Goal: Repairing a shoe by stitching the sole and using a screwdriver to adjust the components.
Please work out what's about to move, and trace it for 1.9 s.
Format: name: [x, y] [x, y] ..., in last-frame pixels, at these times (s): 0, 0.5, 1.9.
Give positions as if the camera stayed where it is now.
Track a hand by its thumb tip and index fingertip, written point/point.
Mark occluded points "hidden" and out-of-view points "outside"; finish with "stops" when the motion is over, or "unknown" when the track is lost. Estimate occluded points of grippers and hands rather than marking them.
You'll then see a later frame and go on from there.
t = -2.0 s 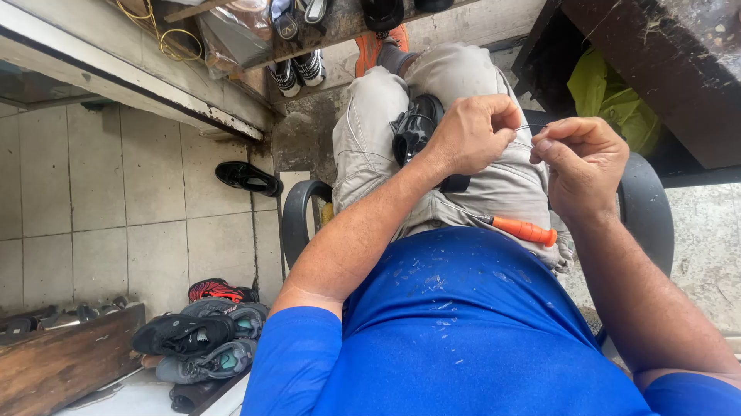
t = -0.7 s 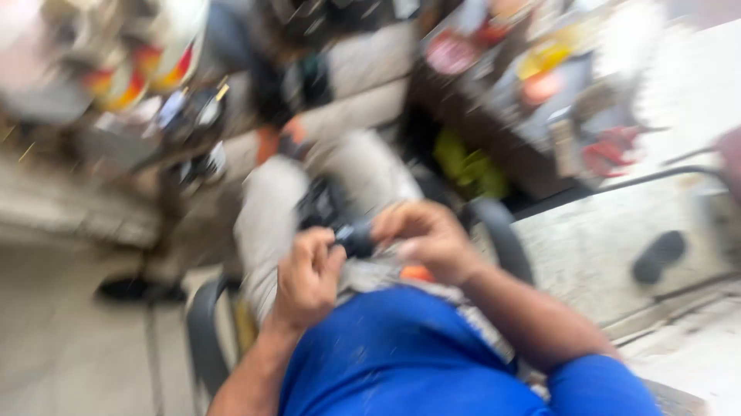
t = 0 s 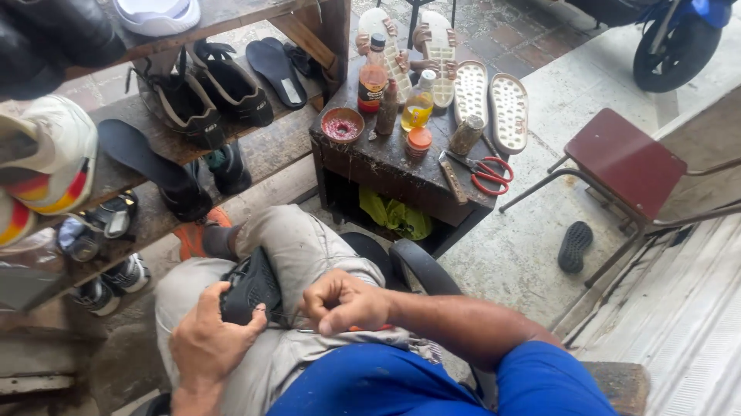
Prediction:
left hand: [258, 308]/[225, 287] [260, 323]/[218, 295] [259, 373]/[231, 344]
right hand: [322, 332]/[333, 322] [288, 310]/[265, 281] [367, 313]/[353, 271]

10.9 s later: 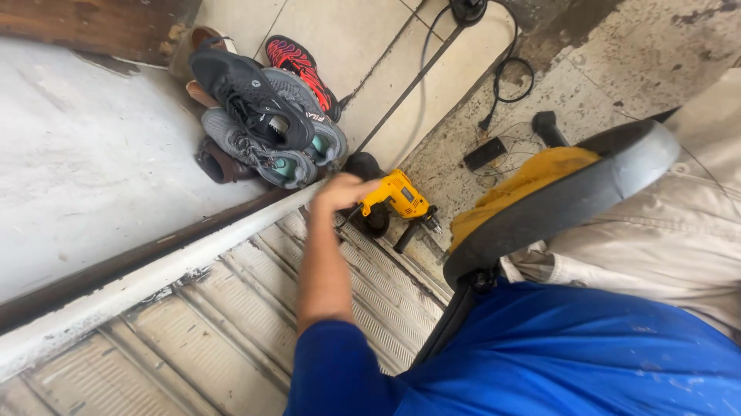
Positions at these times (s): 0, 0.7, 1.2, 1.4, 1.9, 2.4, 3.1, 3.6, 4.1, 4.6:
yellow electric drill: [397, 196] [429, 225] stops
left hand: [383, 186]/[364, 201] [288, 223]/[288, 213] [494, 227]/[484, 176] [713, 353]/outside [733, 354]/outside outside outside outside outside [732, 353]/outside
right hand: [716, 305]/[721, 297] outside outside outside outside outside outside outside outside outside

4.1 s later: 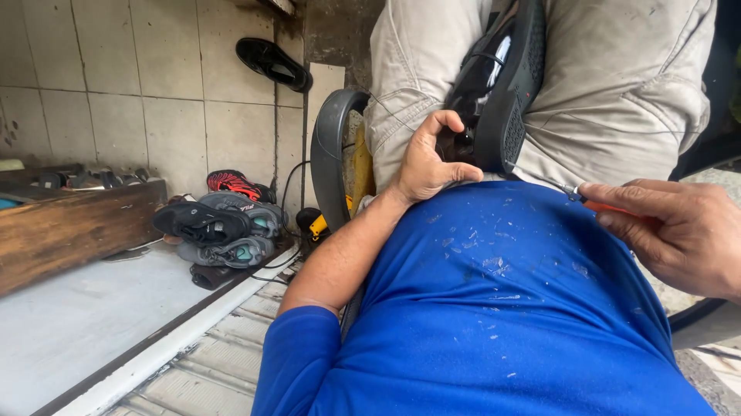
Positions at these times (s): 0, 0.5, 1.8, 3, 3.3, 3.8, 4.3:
orange-handled screwdriver: [591, 202] [579, 202] [549, 195] [561, 185] [547, 175] [533, 179] [526, 178]
left hand: [482, 174]/[457, 130] [479, 179]/[454, 138] [471, 174]/[449, 133] [478, 170]/[457, 131] [468, 171]/[446, 131] [464, 171]/[444, 133] [461, 171]/[441, 132]
right hand: [603, 219]/[583, 190] [586, 213]/[574, 194] [563, 212]/[547, 192] [589, 206]/[563, 179] [575, 195]/[549, 172] [560, 197]/[535, 176] [557, 191]/[528, 169]

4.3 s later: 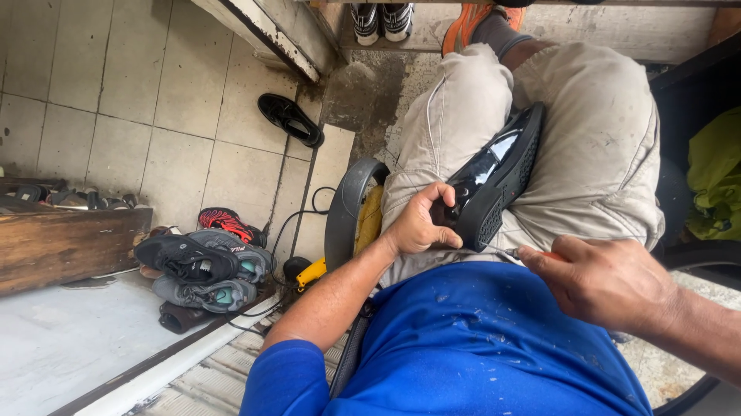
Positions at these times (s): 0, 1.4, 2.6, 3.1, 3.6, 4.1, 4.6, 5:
glossy black shoe: [496, 177] [489, 185] [490, 187] [488, 184] [485, 186] [484, 183] [471, 171] [477, 169]
orange-handled screwdriver: [521, 258] [538, 264] [522, 264] [517, 264] [512, 263] [579, 273] [571, 273] [540, 257]
left hand: [462, 243]/[448, 206] [456, 241]/[442, 205] [459, 242]/[446, 204] [457, 243]/[446, 204] [456, 243]/[445, 204] [469, 245]/[449, 189] [442, 226]/[431, 181] [441, 220]/[431, 174]
right hand: [546, 273]/[522, 250] [525, 269]/[516, 259] [514, 264]/[512, 264] [513, 264]/[509, 257] [517, 266]/[511, 268] [567, 274]/[543, 259] [544, 266]/[532, 253] [517, 255]/[504, 247]

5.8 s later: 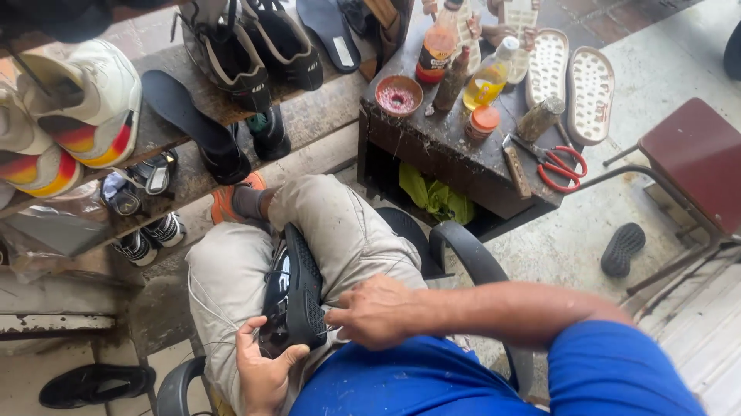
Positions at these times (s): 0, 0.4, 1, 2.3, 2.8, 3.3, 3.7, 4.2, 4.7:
glossy black shoe: [293, 292] [292, 275] [299, 270] [300, 271] [307, 274] [304, 266] [311, 250] [307, 267] [308, 269]
orange-handled screwdriver: [336, 318] [407, 269] [407, 269] [407, 269] hidden hidden hidden hidden hidden
left hand: [307, 345]/[266, 319] [314, 312]/[266, 293] [324, 305]/[274, 289] [318, 310]/[282, 271] [325, 320]/[297, 275] [324, 303]/[286, 270] [324, 263]/[283, 235] [325, 289]/[289, 261] [329, 295]/[295, 262]
right hand: [338, 338]/[344, 321] [323, 312]/[337, 300] [332, 306]/[351, 299] [335, 304]/[345, 295] [353, 310]/[358, 305] [345, 305]/[356, 294] [347, 260]/[360, 254] [339, 290]/[354, 281] [343, 295]/[357, 282]

